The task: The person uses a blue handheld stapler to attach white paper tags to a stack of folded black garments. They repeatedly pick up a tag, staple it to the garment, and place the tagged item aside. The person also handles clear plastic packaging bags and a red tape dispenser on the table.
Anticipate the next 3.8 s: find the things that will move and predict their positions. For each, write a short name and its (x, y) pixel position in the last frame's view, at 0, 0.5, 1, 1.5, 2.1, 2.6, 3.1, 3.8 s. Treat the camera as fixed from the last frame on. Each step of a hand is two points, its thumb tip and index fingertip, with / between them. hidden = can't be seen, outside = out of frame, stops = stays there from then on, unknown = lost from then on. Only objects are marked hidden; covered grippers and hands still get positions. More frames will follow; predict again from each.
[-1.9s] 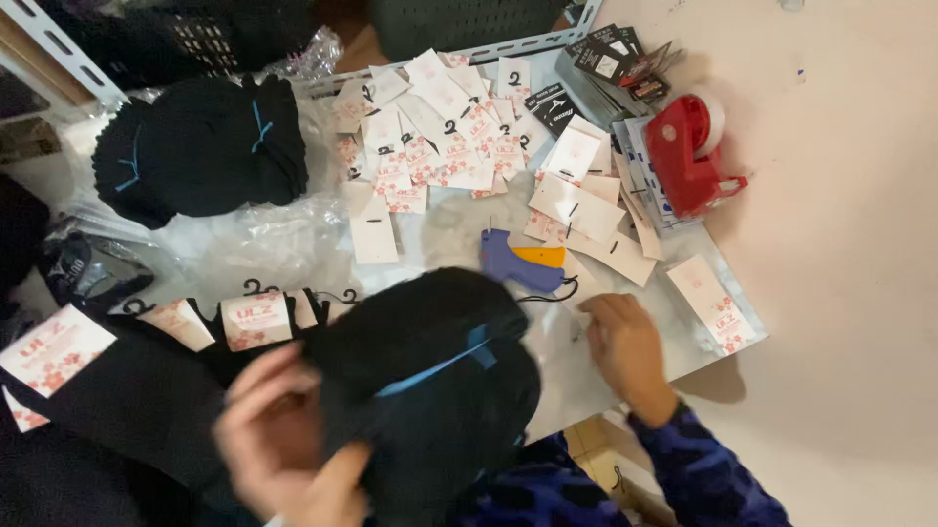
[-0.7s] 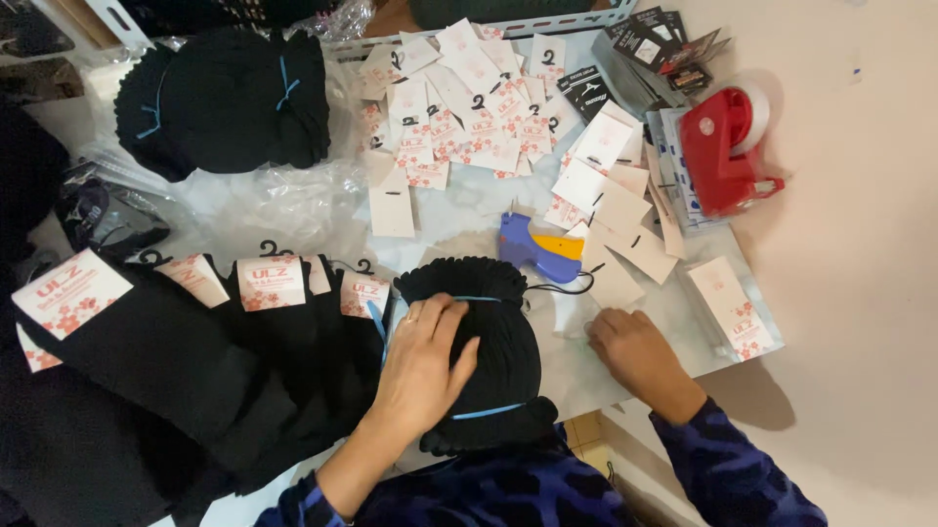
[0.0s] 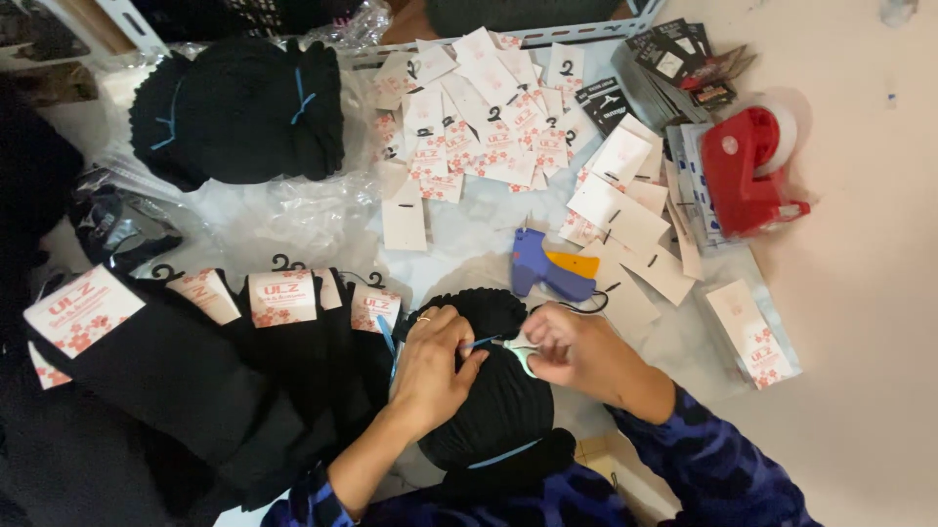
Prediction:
small pale green scissors: (519, 350) (507, 348) (556, 443) (545, 456) (550, 460) (633, 341) stops
blue plastic tie: (481, 341) (392, 350) (406, 346) (406, 346) (406, 346) (406, 346) (465, 334) (470, 311)
blue plastic tie: (503, 455) (503, 455) (520, 445) (503, 458) (516, 456) (427, 471) (438, 448) (486, 487)
left hand: (484, 355)/(462, 356) (475, 352)/(457, 349) (524, 482)/(503, 445) (519, 476)/(500, 459) (499, 456)/(494, 461) (363, 418)/(373, 386) (430, 397)/(423, 347) (486, 436)/(461, 348)
right hand: (530, 368)/(527, 332) (516, 352)/(516, 333) (574, 465)/(573, 430) (567, 475)/(565, 440) (566, 470)/(573, 455) (638, 357)/(633, 324) (547, 357)/(529, 347) (514, 371)/(569, 291)

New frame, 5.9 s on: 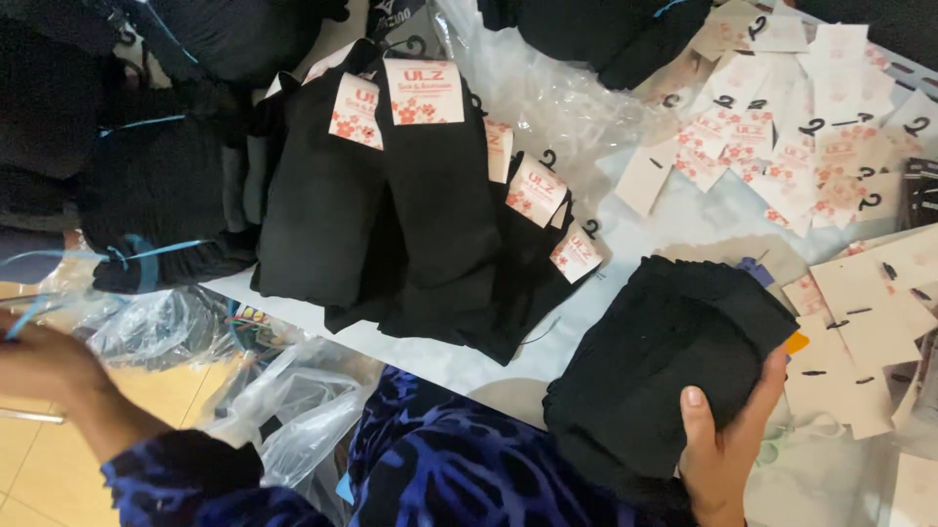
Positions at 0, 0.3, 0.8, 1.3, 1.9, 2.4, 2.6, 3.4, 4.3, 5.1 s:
stack of black socks: (663, 373) (669, 369) (697, 377) (726, 405) stops
blue tagging gun: (762, 285) (762, 285) (762, 285) (733, 301) outside outside outside outside (802, 398) (832, 437)
white floral paper tag: hidden hidden hidden hidden hidden outside outside (907, 418) (871, 301) outside
pair of black socks: hidden hidden hidden (709, 359) (715, 374) (726, 382) (724, 380) (812, 443) (793, 417) (880, 470)
right hand: (697, 393)/(776, 350) (693, 388)/(779, 348) (705, 385)/(770, 325) (728, 336)/(754, 304) (927, 256)/(937, 256) outside outside (828, 400)/(926, 370) (756, 365)/(774, 370) (782, 396)/(781, 385)

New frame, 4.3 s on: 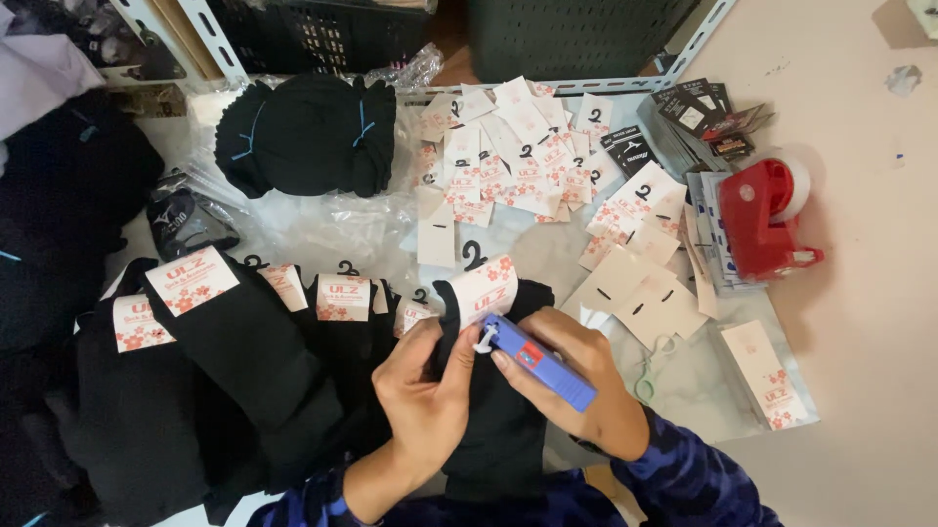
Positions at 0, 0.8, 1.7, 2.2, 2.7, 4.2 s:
blue tagging gun: (536, 362) (556, 379) (566, 352) (727, 347) (594, 300) (717, 300)
white floral paper tag: (485, 290) (497, 299) (495, 291) (381, 273) (432, 304) (432, 304)
white floral paper tag: hidden hidden hidden hidden (615, 263) (634, 289)
pair of black socks: (491, 388) (509, 400) (503, 396) (398, 350) (418, 361) (418, 361)
pair of black socks: hidden hidden hidden hidden (508, 379) (510, 356)
left hand: (469, 329)/(468, 332) (498, 353)/(506, 329) (494, 346)/(502, 325) (365, 311)/(340, 278) (496, 349)/(471, 321) (509, 324)/(503, 289)
right hand: (499, 356)/(517, 351) (511, 371)/(523, 359) (533, 351)/(548, 384) (699, 351)/(670, 357) (601, 310)/(591, 267) (652, 274)/(651, 270)

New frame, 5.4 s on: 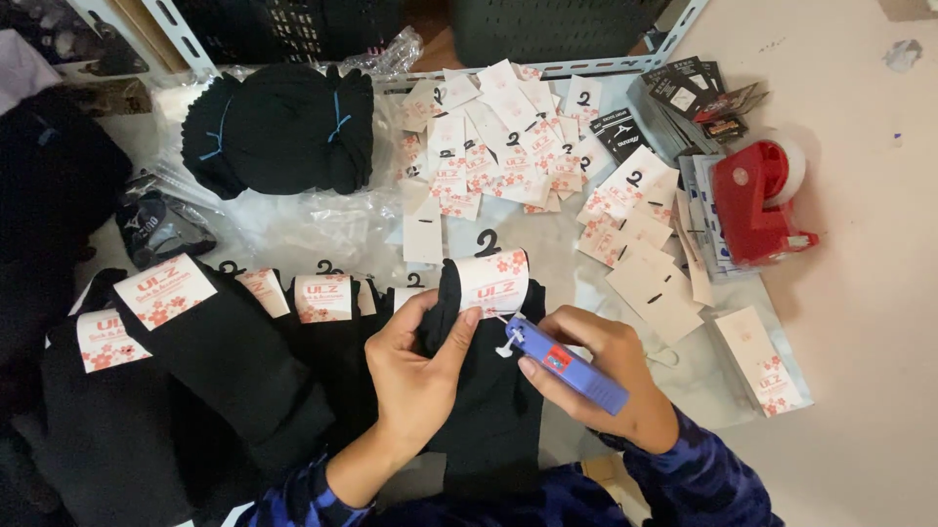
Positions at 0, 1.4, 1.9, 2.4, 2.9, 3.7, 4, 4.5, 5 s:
blue tagging gun: (564, 365) (551, 344) (642, 357) (617, 239) (689, 233) (595, 350) (609, 337) (569, 374) (541, 365)
white floral paper tag: (492, 283) (483, 285) (371, 273) (404, 277) stops
white floral paper tag: hidden hidden hidden hidden (641, 251) (535, 314) (540, 349) (486, 297) (487, 292)
pair of black socks: (487, 373) (527, 384) (431, 352) (397, 353) stops
pair of black socks: hidden hidden hidden (498, 377) (503, 378) (509, 394) (503, 403) (482, 378) (487, 381)
left hand: (472, 312)/(462, 299) (497, 340)/(505, 310) (374, 306)/(344, 277) (499, 350)/(472, 316) (502, 352)/(506, 318) (517, 363)/(527, 307) (514, 375)/(510, 322) (467, 319)/(460, 304) (472, 330)/(466, 313)
right hand: (524, 361)/(539, 353) (532, 339)/(517, 360) (620, 367)/(590, 360) (622, 257)/(633, 239) (642, 233)/(655, 219) (541, 333)/(549, 309) (540, 355)/(579, 298) (523, 369)/(539, 349) (504, 360)/(520, 348)

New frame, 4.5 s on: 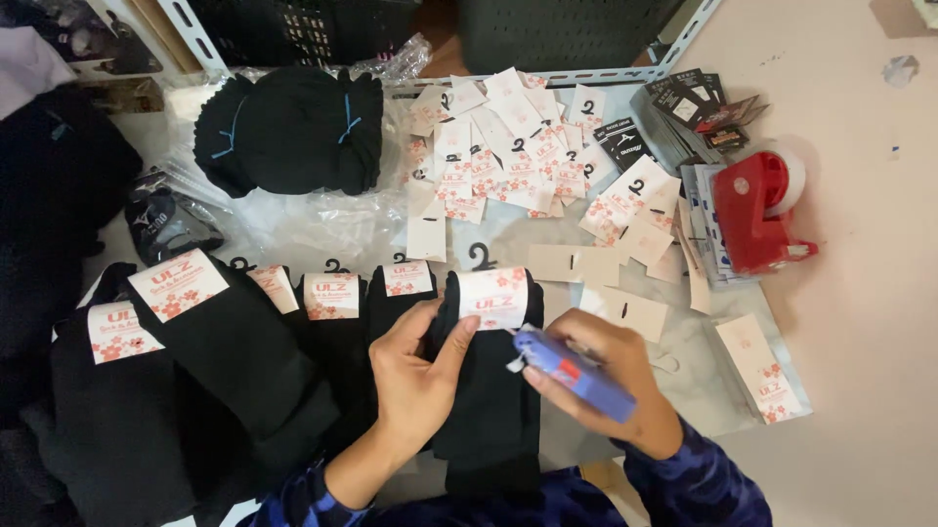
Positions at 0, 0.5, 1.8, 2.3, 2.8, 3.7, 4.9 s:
blue tagging gun: (573, 375) (546, 365) (561, 376) (560, 346) (629, 331) (703, 277) (575, 278)
white floral paper tag: (492, 297) (494, 293) (497, 300) (489, 294) (489, 364) (394, 300) (390, 298)
pair of black socks: (487, 378) (493, 382) (507, 394) (507, 396) (482, 428) (411, 377) (375, 363)
left hand: (473, 319)/(466, 304) (478, 329)/(473, 313) (499, 345)/(513, 325) (500, 338)/(501, 313) (461, 385)/(441, 296) (403, 325)/(375, 304) (488, 361)/(479, 344)
right hand: (527, 369)/(543, 350) (508, 359)/(525, 349) (515, 366)/(534, 358) (531, 348)/(541, 383) (563, 333)/(549, 308) (656, 275)/(659, 271) (568, 285)/(569, 275)

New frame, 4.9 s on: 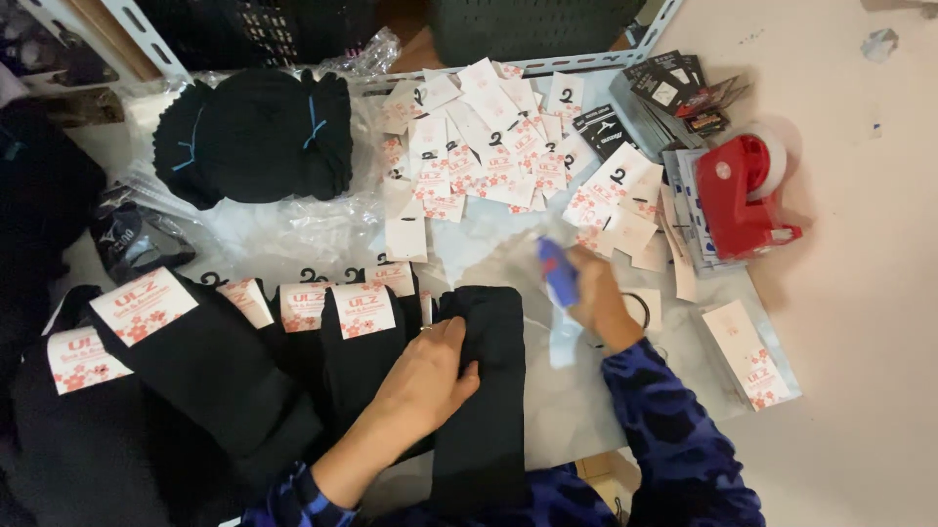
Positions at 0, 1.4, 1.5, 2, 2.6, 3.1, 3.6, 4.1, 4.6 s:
blue tagging gun: (558, 274) (560, 345) (534, 367) (503, 355) (518, 366) (514, 359) (512, 359) (510, 347) (644, 333)
white floral paper tag: (542, 261) (458, 325) (439, 306) (444, 301) (438, 307) (439, 301) (438, 302) (430, 312) (334, 306)
pair of black socks: (484, 381) (448, 392) (436, 384) (450, 389) (454, 393) (452, 396) (454, 396) (450, 399) (377, 380)
left hand: (472, 365)/(461, 349) (441, 341)/(426, 328) (424, 330)/(413, 317) (435, 333)/(432, 314) (453, 344)/(464, 325) (463, 341)/(458, 309) (451, 334)/(454, 321) (443, 346)/(457, 322) (322, 323)/(279, 289)
right hand: (552, 281)/(553, 271) (502, 343)/(531, 317) (490, 374)/(512, 353) (468, 355)/(487, 353) (473, 368)/(489, 358) (474, 372)/(486, 346) (469, 373)/(493, 355) (486, 344)/(486, 374) (607, 337)/(588, 350)

